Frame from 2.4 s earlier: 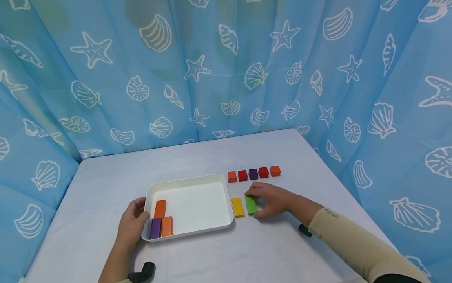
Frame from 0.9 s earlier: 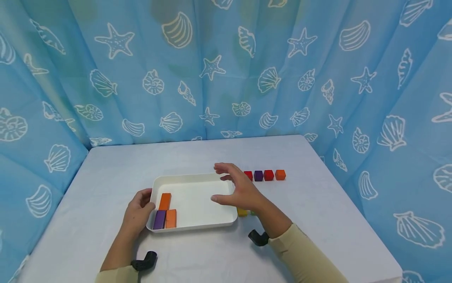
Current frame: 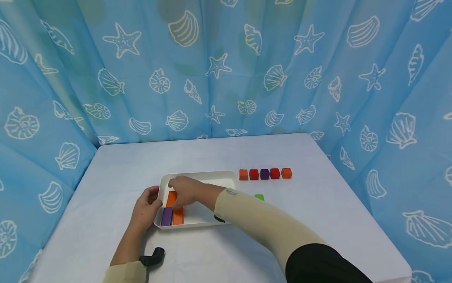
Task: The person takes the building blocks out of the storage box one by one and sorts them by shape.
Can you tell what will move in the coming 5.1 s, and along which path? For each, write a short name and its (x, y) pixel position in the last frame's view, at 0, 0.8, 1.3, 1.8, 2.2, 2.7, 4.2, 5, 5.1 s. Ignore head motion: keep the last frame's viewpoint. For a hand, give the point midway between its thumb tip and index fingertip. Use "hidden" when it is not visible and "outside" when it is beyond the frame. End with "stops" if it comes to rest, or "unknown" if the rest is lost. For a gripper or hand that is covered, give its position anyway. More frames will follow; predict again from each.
orange rectangular block: (172, 199) (172, 196) (173, 192) (192, 179) (234, 178) (272, 195) (275, 200) stops
right hand: (176, 195) (178, 193) (179, 192) (196, 179) (235, 179) (272, 195) (267, 191) (187, 200) (183, 206)

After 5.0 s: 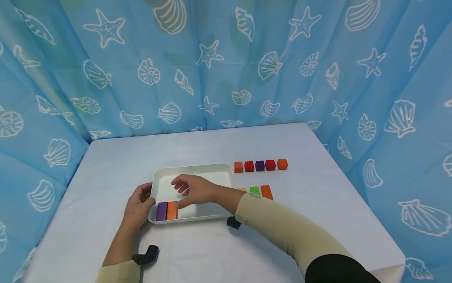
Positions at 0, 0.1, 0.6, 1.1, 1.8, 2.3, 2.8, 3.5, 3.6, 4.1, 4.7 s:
orange rectangular block: (172, 211) (172, 211) (172, 210) (172, 210) (196, 193) (244, 184) (280, 186) (280, 190) stops
right hand: (180, 194) (177, 201) (176, 206) (177, 207) (199, 193) (244, 185) (277, 187) (278, 191) (278, 191) (277, 186) (214, 178)

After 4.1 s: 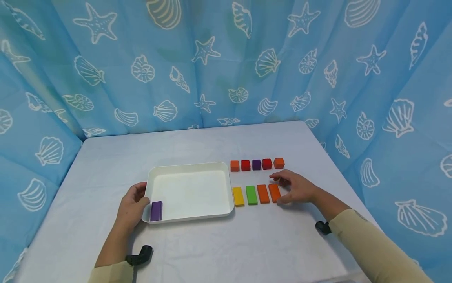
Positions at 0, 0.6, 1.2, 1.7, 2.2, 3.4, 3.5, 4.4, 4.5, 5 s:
purple rectangular block: (156, 211) (156, 211) (156, 211) (157, 211) (154, 207) (159, 206) (161, 204) (238, 182) (246, 181) (284, 186)
right hand: (273, 186) (210, 178) (168, 205) (167, 206) (167, 205) (168, 205) (170, 204) (240, 183) (249, 182) (283, 186)

